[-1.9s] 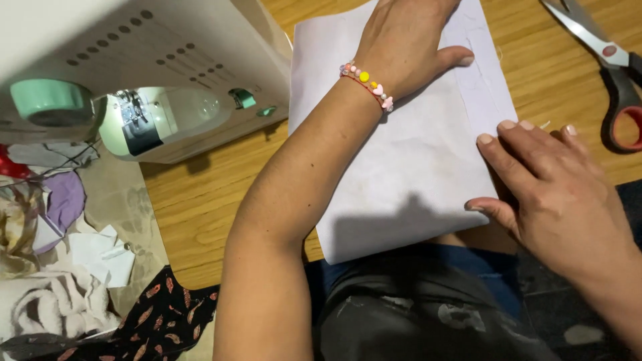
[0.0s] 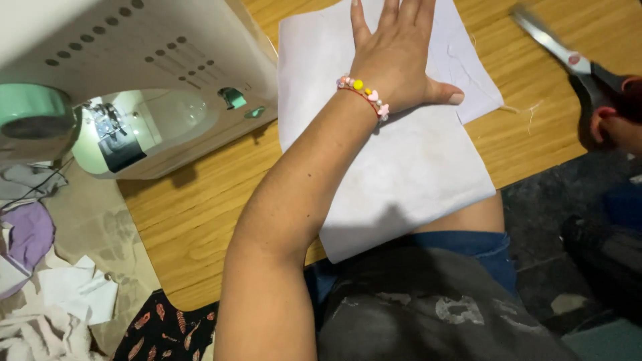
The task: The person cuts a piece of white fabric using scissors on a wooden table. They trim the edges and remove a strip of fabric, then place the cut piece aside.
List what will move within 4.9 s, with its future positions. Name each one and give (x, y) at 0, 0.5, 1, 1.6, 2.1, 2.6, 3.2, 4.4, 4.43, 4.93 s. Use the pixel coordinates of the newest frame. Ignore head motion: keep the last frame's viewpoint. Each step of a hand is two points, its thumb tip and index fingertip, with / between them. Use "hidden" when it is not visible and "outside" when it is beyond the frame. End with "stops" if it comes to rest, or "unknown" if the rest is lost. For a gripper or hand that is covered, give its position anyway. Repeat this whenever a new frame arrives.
scissors with black and red handles: (582, 68) (570, 205) (531, 201) (514, 199) (511, 196) (506, 193) (506, 186) (501, 173) (501, 173) (501, 167)
left hand: (463, 104)/outside (466, 98)/(436, 1) (467, 97)/(437, 6) (464, 99)/(434, 1) (465, 100)/(434, 0) (466, 98)/(435, 0) (463, 67)/outside (464, 70)/outside stops
right hand: (599, 114)/(621, 80) (609, 244)/(585, 248) (552, 243)/(543, 249) (527, 243)/(530, 249) (524, 238)/(518, 242) (517, 235)/(513, 243) (520, 228)/(511, 236) (517, 213)/(510, 226) (517, 213)/(510, 226) (521, 207)/(512, 221)

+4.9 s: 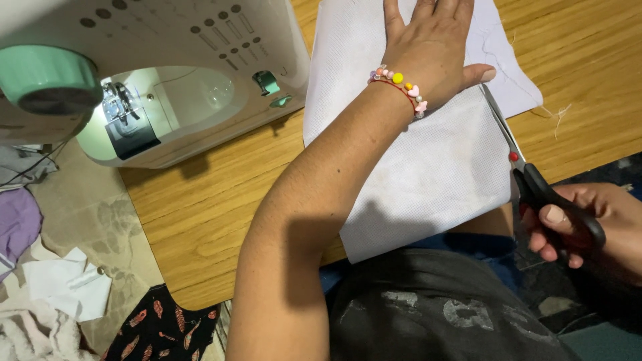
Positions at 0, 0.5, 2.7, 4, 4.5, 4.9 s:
scissors with black and red handles: (524, 170) (523, 168) (523, 161) (510, 164) stops
narrow strip of white fabric: (503, 58) (503, 58) (490, 20) (484, 8) (483, 4) outside
left hand: (494, 69)/outside (493, 67)/outside (489, 35)/outside (473, 52)/(464, 45) (470, 52)/(467, 41) (474, 60)/(466, 37)
right hand: (539, 211)/(528, 225) (537, 209)/(530, 221) (533, 199)/(530, 215) (520, 202)/(508, 215) stops

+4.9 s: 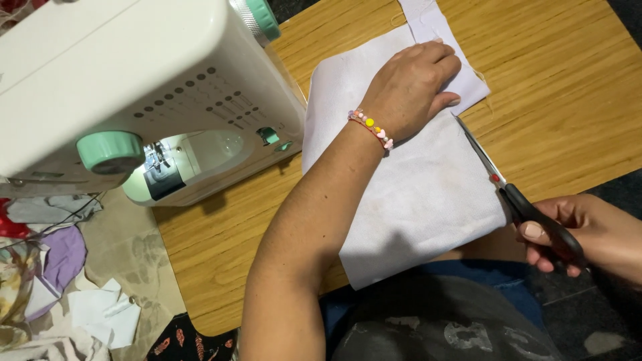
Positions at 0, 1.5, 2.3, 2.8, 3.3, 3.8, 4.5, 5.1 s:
scissors with black and red handles: (506, 190) (505, 191) (531, 186) (519, 177) (514, 174) (515, 171) (510, 165) (509, 161)
narrow strip of white fabric: (450, 52) (451, 59) (465, 65) stops
left hand: (456, 101)/(444, 82) (455, 101)/(459, 56) (463, 99)/(463, 57) (463, 100)/(461, 59) (465, 100)/(463, 56) (464, 100)/(463, 57) (461, 89)/(458, 62) (461, 90)/(457, 63)
right hand: (518, 228)/(510, 238) (519, 229)/(510, 239) (553, 223)/(551, 234) (538, 212)/(547, 227) (532, 214)/(536, 227) (533, 210)/(538, 224) (527, 204)/(531, 221) (524, 197)/(521, 216)

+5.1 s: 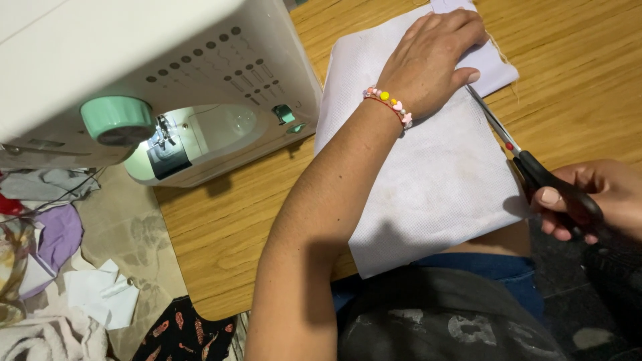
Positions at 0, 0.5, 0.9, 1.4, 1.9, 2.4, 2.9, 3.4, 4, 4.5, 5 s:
scissors with black and red handles: (521, 155) (520, 155) (519, 152) (515, 146) (514, 145) (509, 139) (509, 140) (506, 132) (501, 124) (513, 141) (557, 101)
narrow strip of white fabric: (485, 52) (486, 52) (486, 51) (485, 50) (484, 50) (483, 51) (484, 51) (484, 51) (483, 49) (482, 49) (478, 40)
left hand: (479, 79)/(477, 50) (476, 75)/(477, 51) (467, 63)/(479, 50) (459, 64)/(481, 48) (460, 65)/(481, 47) (441, 61)/(481, 48) (429, 64)/(484, 46) (430, 63)/(485, 46) (434, 62)/(485, 46) (425, 61)/(483, 40) (416, 54)/(477, 31)
right hand: (534, 193)/(529, 212) (534, 191)/(545, 213) (534, 190)/(533, 208) (525, 181)/(537, 209) (523, 180)/(537, 210) (518, 175)/(534, 206) (518, 175)/(530, 201) (514, 163)/(532, 198) (512, 156)/(525, 186) (530, 177)/(535, 194) unknown

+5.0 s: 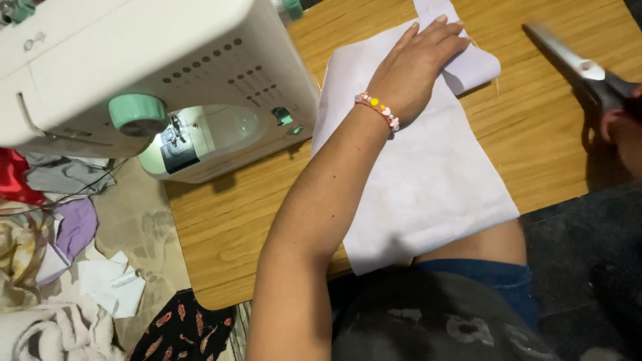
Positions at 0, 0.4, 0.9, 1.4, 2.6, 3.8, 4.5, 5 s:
scissors with black and red handles: (544, 113) (583, 76) (583, 76) (583, 76) (583, 76) (583, 76) (583, 76) (589, 142)
large piece of white fabric: (409, 150) (409, 151) (422, 163) (424, 171) (427, 173) (425, 172) (428, 173) (432, 171)
narrow strip of white fabric: (466, 55) (467, 58) (472, 63) (482, 65) (475, 48) (482, 62) (485, 54) (490, 58)
left hand: (409, 67)/(466, 47) (435, 68)/(466, 50) (455, 62)/(451, 12) (481, 61)/(476, 7) (465, 111)/(487, 78) (464, 106)/(483, 74) (473, 114)/(484, 76) (475, 116)/(487, 54)

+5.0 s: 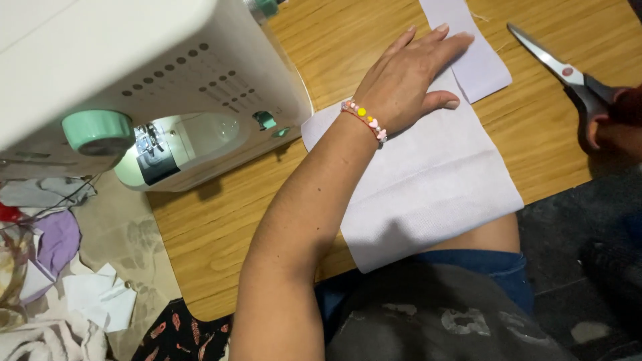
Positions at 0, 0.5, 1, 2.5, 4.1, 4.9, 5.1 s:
scissors with black and red handles: (571, 127) (574, 174) (529, 167) (511, 140) (500, 121) (504, 120) (576, 107)
narrow strip of white fabric: (469, 45) (477, 50) (476, 48) (473, 45) (474, 43) (470, 36) (466, 31)
left hand: (457, 106)/(467, 41) (462, 115)/(473, 13) (463, 115)/(472, 16) (464, 114)/(473, 6) (463, 117)/(473, 3) (462, 118)/(471, 0) (463, 116)/outside

